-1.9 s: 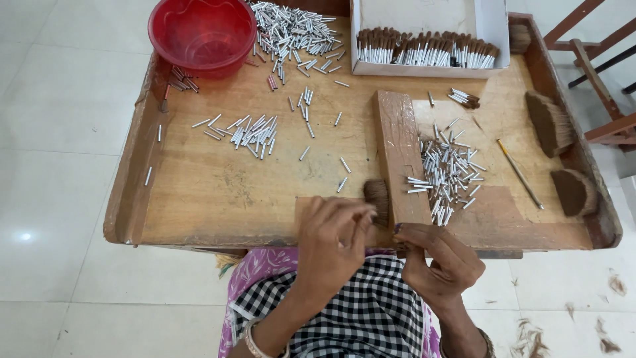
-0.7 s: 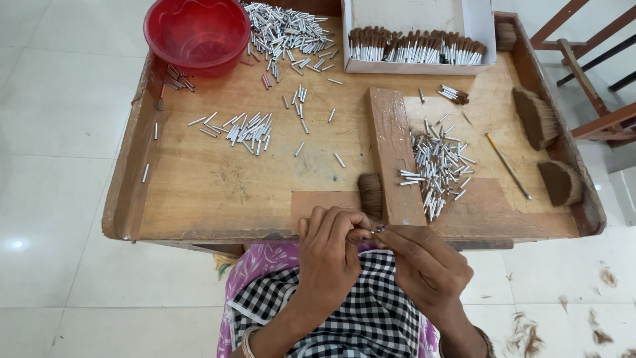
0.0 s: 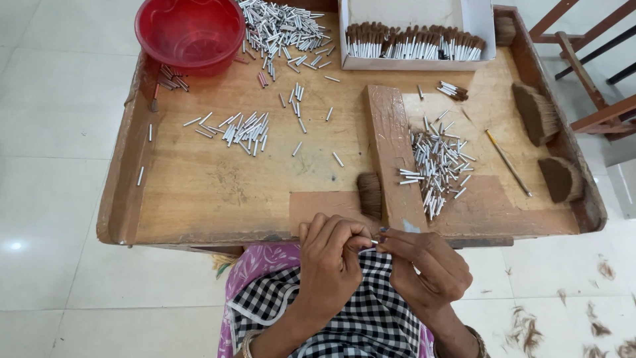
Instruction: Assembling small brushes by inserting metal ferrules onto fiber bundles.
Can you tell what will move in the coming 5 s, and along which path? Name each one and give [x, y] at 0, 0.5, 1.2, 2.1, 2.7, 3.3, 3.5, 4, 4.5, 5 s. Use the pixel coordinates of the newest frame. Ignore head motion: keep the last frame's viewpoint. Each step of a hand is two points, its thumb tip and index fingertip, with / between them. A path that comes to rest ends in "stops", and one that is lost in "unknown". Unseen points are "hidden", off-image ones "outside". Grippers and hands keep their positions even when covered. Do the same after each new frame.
silver metal ferrule: [338, 159] [338, 159] [338, 159] [338, 159] [361, 192] [391, 237] [384, 235] [368, 230] [366, 230] [369, 235]
small brown fiber tuft: hidden hidden [379, 212] [389, 239] [399, 222] [398, 239] [392, 238] [376, 232] [372, 230] [376, 237]
left hand: [353, 240]/[359, 239] [367, 244]/[357, 202] [367, 214]/[366, 200] [386, 242]/[383, 235] [338, 172]/[340, 164] [374, 235]/[380, 232] [360, 232]/[371, 228] [349, 227]/[351, 220] [351, 233]/[359, 225] [349, 236]/[361, 229]
right hand: [398, 236]/[390, 236] [398, 212]/[407, 197] [383, 218]/[385, 208] [411, 232]/[402, 227] [412, 221]/[412, 217] [411, 238]/[410, 231] [412, 232]/[405, 230] [387, 237]/[379, 224] [382, 224]/[373, 222] [387, 231]/[380, 227]

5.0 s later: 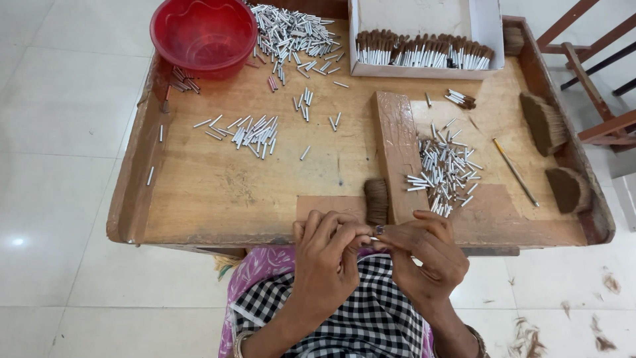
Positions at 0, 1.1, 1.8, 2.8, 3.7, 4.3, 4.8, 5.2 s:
silver metal ferrule: [374, 238] [389, 237] hidden hidden hidden hidden hidden hidden
silver metal ferrule: [305, 152] [305, 152] [305, 152] [305, 152] [389, 239] [375, 234] [370, 231] [366, 231]
small brown fiber tuft: [381, 240] [397, 239] hidden hidden hidden hidden hidden hidden
left hand: [354, 239]/[366, 232] [375, 238]/[379, 228] [373, 209]/[368, 197] [382, 237]/[378, 232] [374, 235]/[379, 231] [357, 231]/[361, 226] [352, 229]/[354, 229] [345, 239]/[355, 231]
right hand: [392, 234]/[385, 231] [413, 234]/[405, 236] [380, 210]/[384, 203] [401, 236]/[397, 227] [404, 238]/[406, 234] [400, 242]/[392, 230] [391, 235]/[389, 213] [389, 242]/[386, 237]

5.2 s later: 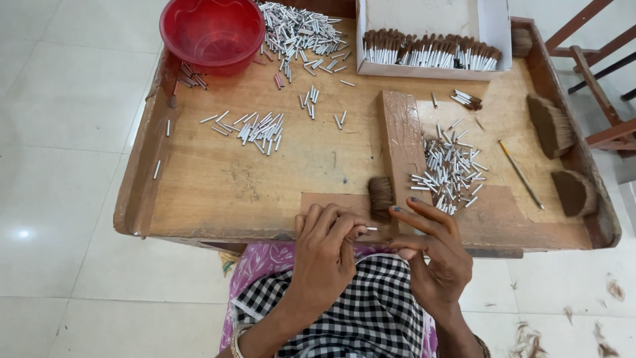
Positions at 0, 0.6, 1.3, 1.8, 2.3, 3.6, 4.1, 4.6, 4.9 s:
silver metal ferrule: [371, 229] [387, 247] hidden hidden hidden hidden hidden hidden hidden
small brown fiber tuft: [381, 231] [394, 249] hidden hidden hidden hidden hidden hidden hidden
small brown fiber tuft: hidden hidden hidden [400, 218] [392, 235] [378, 239] [382, 243] [373, 237] [380, 238]
left hand: [350, 236]/[360, 228] [368, 245]/[377, 241] [375, 213]/[376, 189] [390, 215]/[394, 208] [383, 228]/[390, 228] [357, 233]/[359, 230] stops
right hand: [393, 239]/[391, 234] [407, 243]/[399, 244] [385, 209]/[386, 200] [401, 224]/[409, 217] [425, 231]/[412, 226] [385, 238]/[386, 234] [404, 240]/[391, 233] [389, 243]/[380, 227] [388, 244]/[382, 220]

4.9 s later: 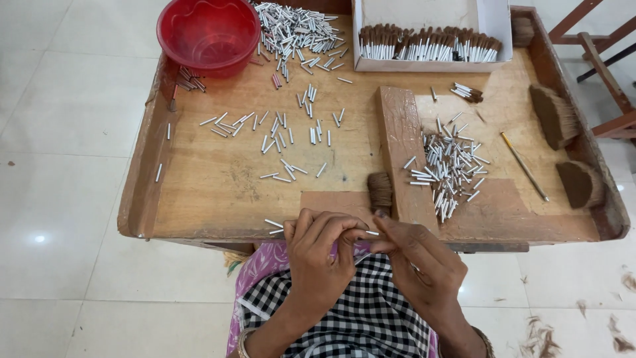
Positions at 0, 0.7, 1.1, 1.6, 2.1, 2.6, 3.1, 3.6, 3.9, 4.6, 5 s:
silver metal ferrule: [276, 231] [276, 231] [276, 231] [276, 231] [276, 231] [314, 239] [352, 247] [366, 244] [363, 242] [360, 242] [370, 245]
small brown fiber tuft: hidden hidden hidden [395, 219] [404, 234] [375, 240] [366, 245] [374, 246] [370, 242] [375, 244] [378, 246]
left hand: [355, 228]/[358, 230] [381, 231]/[371, 190] [378, 209]/[376, 187] [387, 213]/[388, 197] [395, 230]/[397, 228] [331, 240]/[327, 234] [345, 245]/[346, 240] [350, 242]/[352, 240] [351, 238]/[349, 235] [355, 244]/[358, 241] [354, 245]/[359, 243]
right hand: [389, 241]/[382, 217] [419, 204]/[428, 190] [387, 208]/[386, 196] [404, 226]/[405, 217] [427, 233]/[419, 223] [397, 234]/[386, 230] [376, 241]/[373, 238] [392, 241]/[385, 238] [383, 243]/[378, 230] [377, 238]/[375, 238] [382, 241]/[380, 235]

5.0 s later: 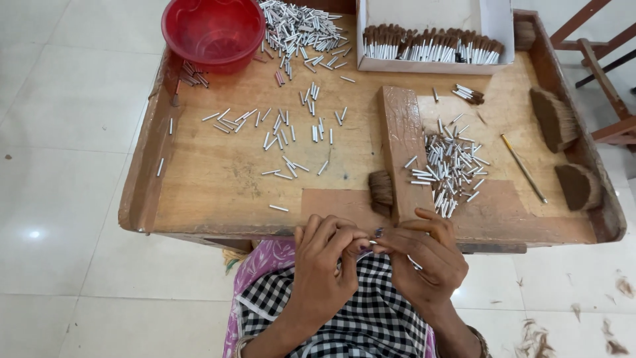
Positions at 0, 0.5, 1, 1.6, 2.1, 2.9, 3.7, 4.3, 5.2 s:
silver metal ferrule: [373, 242] [384, 247] [387, 253] hidden hidden hidden hidden hidden hidden
silver metal ferrule: [278, 208] [278, 208] [278, 208] [278, 208] [278, 208] [278, 208] [329, 223] [360, 241] [358, 235]
small brown fiber tuft: [380, 244] [389, 249] [391, 255] hidden hidden hidden hidden hidden hidden
small brown fiber tuft: hidden hidden hidden hidden hidden [396, 231] [350, 226] [371, 242] [368, 238]
left hand: [356, 242]/[361, 240] [370, 247]/[374, 246] [371, 251]/[376, 254] [379, 228]/[368, 184] [384, 207]/[380, 187] [387, 226]/[389, 227] [312, 217]/[310, 215] [350, 236]/[349, 238] [336, 232]/[340, 228]
right hand: [384, 239]/[383, 233] [396, 250]/[392, 247] [411, 259]/[400, 255] [433, 205]/[440, 189] [393, 204]/[393, 192] [422, 235]/[409, 223] [367, 231]/[359, 227] [393, 237]/[385, 237] [378, 241]/[369, 222]

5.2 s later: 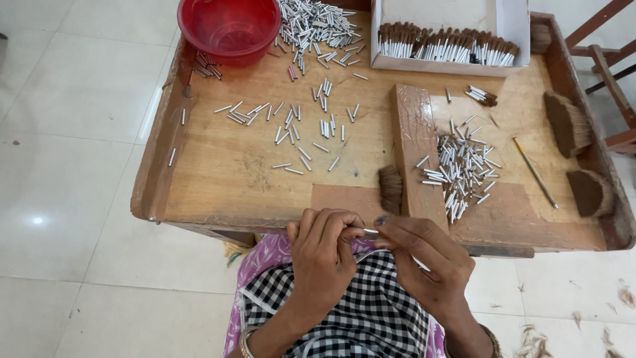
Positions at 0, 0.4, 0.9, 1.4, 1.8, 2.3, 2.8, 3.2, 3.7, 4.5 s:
silver metal ferrule: [371, 231] [368, 231] [367, 230] [413, 214] hidden hidden hidden hidden hidden hidden
silver metal ferrule: [282, 165] [282, 165] [282, 165] [282, 165] [282, 165] [282, 165] [282, 165] [282, 165] [339, 199] [374, 228]
small brown fiber tuft: hidden hidden hidden hidden hidden [407, 207] [409, 226] [394, 230] [372, 222] [385, 231]
left hand: [348, 227]/[352, 223] [354, 226]/[356, 225] [348, 227]/[350, 227] [375, 231]/[377, 222] [386, 217]/[378, 174] [395, 199]/[393, 184] [402, 223]/[400, 219] [384, 231]/[380, 226] [323, 200]/[324, 198] [356, 223]/[359, 221]
right hand: [390, 237]/[383, 218] [388, 239]/[377, 223] [384, 249]/[388, 238] [431, 220]/[426, 219] [402, 198]/[399, 187] [417, 216]/[417, 206] [425, 226]/[419, 218] [410, 229]/[401, 221] [388, 224]/[382, 222] [396, 233]/[391, 218]

